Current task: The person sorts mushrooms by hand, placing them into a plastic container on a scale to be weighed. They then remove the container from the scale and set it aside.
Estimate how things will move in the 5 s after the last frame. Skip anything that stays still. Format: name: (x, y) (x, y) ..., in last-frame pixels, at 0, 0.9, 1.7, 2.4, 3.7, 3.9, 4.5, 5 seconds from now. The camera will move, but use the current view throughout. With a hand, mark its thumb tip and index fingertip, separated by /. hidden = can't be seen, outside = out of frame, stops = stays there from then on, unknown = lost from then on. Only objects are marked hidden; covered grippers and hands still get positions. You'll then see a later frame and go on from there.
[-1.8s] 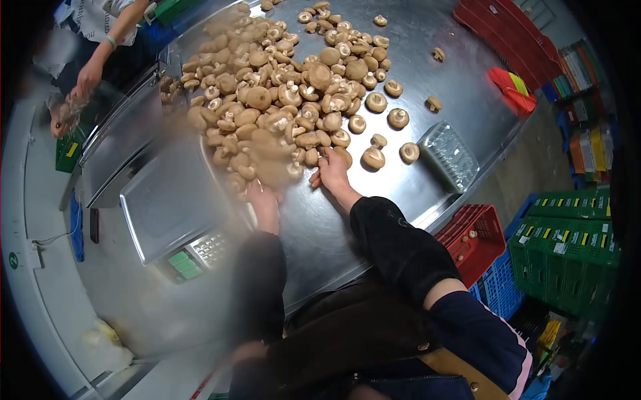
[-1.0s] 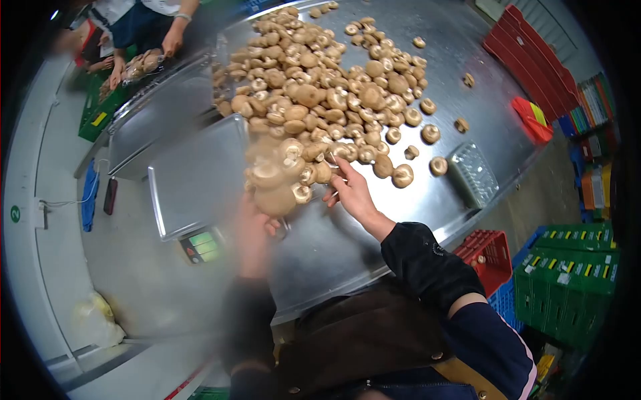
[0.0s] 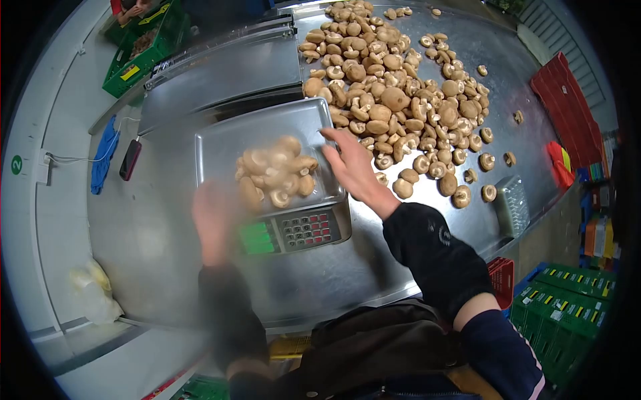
clear plastic tray: hidden hidden hidden hidden (474, 251) (461, 244) (445, 197) (420, 158)
brown mushroom with white stem: hidden (212, 159) (214, 191) (398, 247) hidden hidden hidden hidden
round brown mushroom: hidden (337, 113) (299, 156) hidden hidden hidden hidden hidden
left hand: (226, 191)/(216, 178) (208, 165)/(196, 151) (214, 197)/(200, 178) (391, 232)/(400, 230) (469, 243)/(470, 225) (448, 235)/(446, 237) (429, 200)/(423, 195) (401, 164)/(399, 157)
right hand: (328, 151)/(325, 135) (352, 100)/(331, 105) (290, 170)/(283, 129) (426, 257)/(425, 229) (485, 275)/(465, 259) (495, 239)/(473, 243) (471, 188)/(466, 180) (449, 158)/(444, 146)

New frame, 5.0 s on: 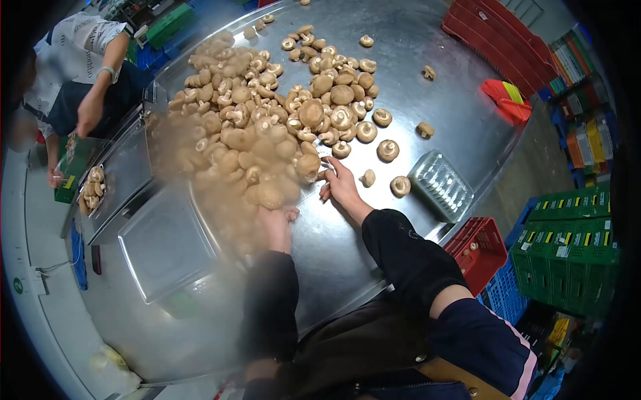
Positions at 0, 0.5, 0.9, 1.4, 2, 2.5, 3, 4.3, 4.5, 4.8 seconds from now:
clear plastic tray: (295, 185) (300, 213) (237, 233) (179, 248) (182, 247) (182, 241) (182, 241) (182, 241) (180, 236) (179, 236)
large brown mushroom: hidden (334, 215) (262, 240) (191, 256) (187, 258) (177, 249) (177, 249) (177, 249) hidden hidden
small brown mushroom: hidden hidden hidden (99, 289) (99, 289) (99, 289) (105, 277) hidden hidden hidden
left hand: (277, 200)/(274, 193) (284, 238)/(283, 231) (216, 265)/(213, 255) (172, 277)/(163, 270) (176, 278)/(152, 262) (149, 281)/(129, 270) (128, 255)/(119, 247) (155, 260)/(144, 250) (158, 254)/(151, 247) (156, 258)/(150, 250)
right hand: (328, 172)/(322, 159) (343, 202)/(341, 189) (270, 224)/(268, 206) (196, 238)/(192, 220) (193, 268)/(182, 248) (202, 252)/(196, 228) (225, 256)/(218, 246) (175, 225)/(171, 206) stops

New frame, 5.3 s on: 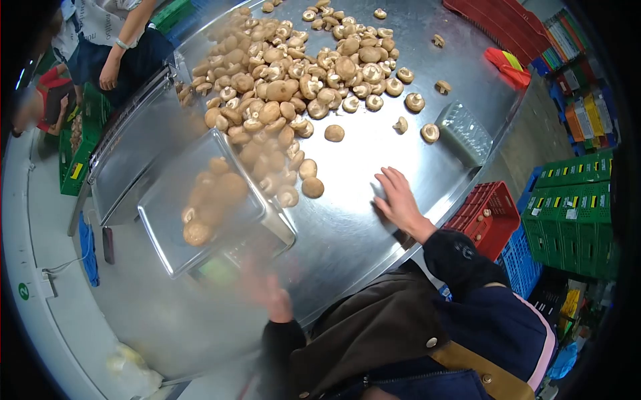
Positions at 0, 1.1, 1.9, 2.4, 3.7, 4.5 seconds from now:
left hand: (267, 268)/(247, 254) (324, 179)/(294, 173) (352, 111)/(324, 96) (348, 116)/(316, 102) (377, 215)/(351, 187) (377, 231)/(372, 211)
right hand: (379, 199)/(379, 176) (416, 82)/(409, 73) (369, 25)/(364, 22) (326, 86)/(315, 83) (379, 173)/(380, 144) (468, 149)/(480, 122)

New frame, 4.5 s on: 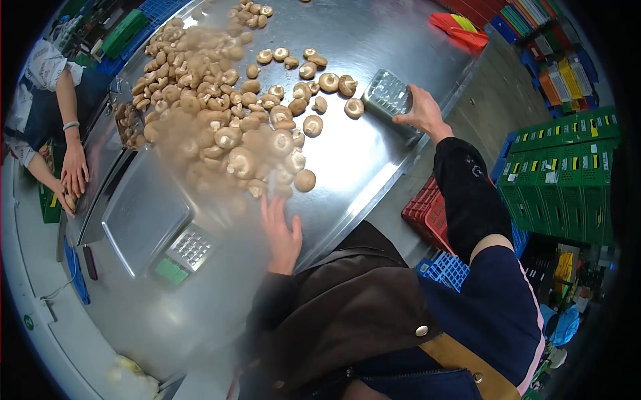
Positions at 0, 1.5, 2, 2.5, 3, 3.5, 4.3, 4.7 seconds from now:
clear plastic tray: hidden (322, 227) (338, 222) (323, 205) (248, 167) (258, 174) (163, 202) (150, 215)
brown mushroom with pale underside: (241, 163) (295, 156) hidden hidden hidden hidden hidden hidden
left hand: (295, 218)/(284, 199) (291, 236)/(295, 237) (309, 236)/(311, 233) (314, 228)/(313, 221) (239, 191)/(234, 187) (251, 200)/(243, 194) (159, 235)/(155, 228) (146, 246)/(143, 242)
right hand: (397, 118)/(410, 87) (298, 173)/(301, 133) (423, 195)/(428, 186) (346, 178)/(339, 175) (274, 149)/(269, 144) (298, 162)/(288, 153) (193, 190)/(187, 174) (173, 210)/(171, 190)

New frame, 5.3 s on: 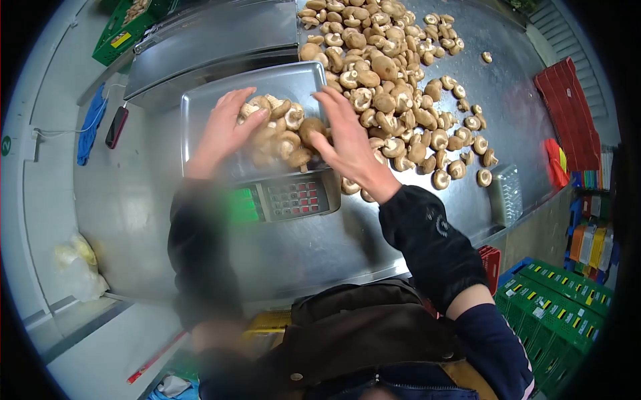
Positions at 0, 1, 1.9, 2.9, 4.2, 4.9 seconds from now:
clear plastic tray: (277, 135) (274, 133) (183, 32) stops
left hand: (259, 113)/(252, 89) (268, 155)/(246, 124) (229, 150)/(214, 121) (384, 217)/(375, 187) (381, 129)/(347, 103) (417, 169)/(401, 139)
right hand: (315, 133)/(319, 97) (281, 95)/(278, 77) (326, 157)/(325, 131) (480, 179)/(490, 166) (308, 49)/(308, 43) (371, 86)/(374, 77)

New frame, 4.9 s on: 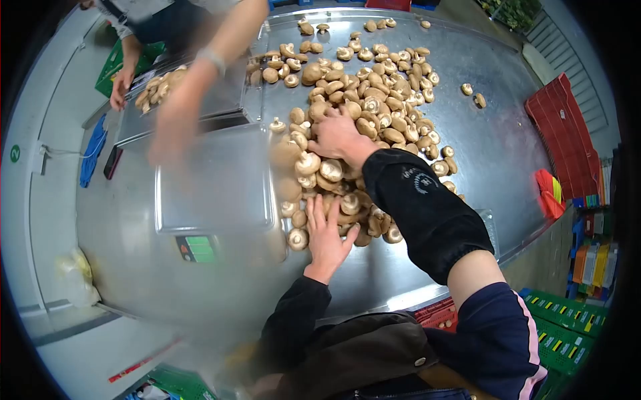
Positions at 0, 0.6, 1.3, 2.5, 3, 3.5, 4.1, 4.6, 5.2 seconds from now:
clear plastic tray: hidden hidden hidden hidden hidden hidden (329, 323) (337, 260) (333, 257)
left hand: (355, 228)/(337, 199) (328, 285)/(308, 261) (335, 260)/(319, 232) (337, 297)/(332, 277) (346, 294)/(348, 277) (338, 286)/(334, 265) (298, 321)/(301, 319) (312, 258)/(315, 253) (311, 262)/(313, 256)
right hand: (313, 144)/(321, 133) (303, 187)/(310, 168) (323, 226)/(317, 192) (471, 255)/(497, 232) (473, 257)/(500, 237) (491, 262)/(501, 246) (355, 319)/(352, 305) (370, 270)/(368, 258) (370, 270)/(367, 258)

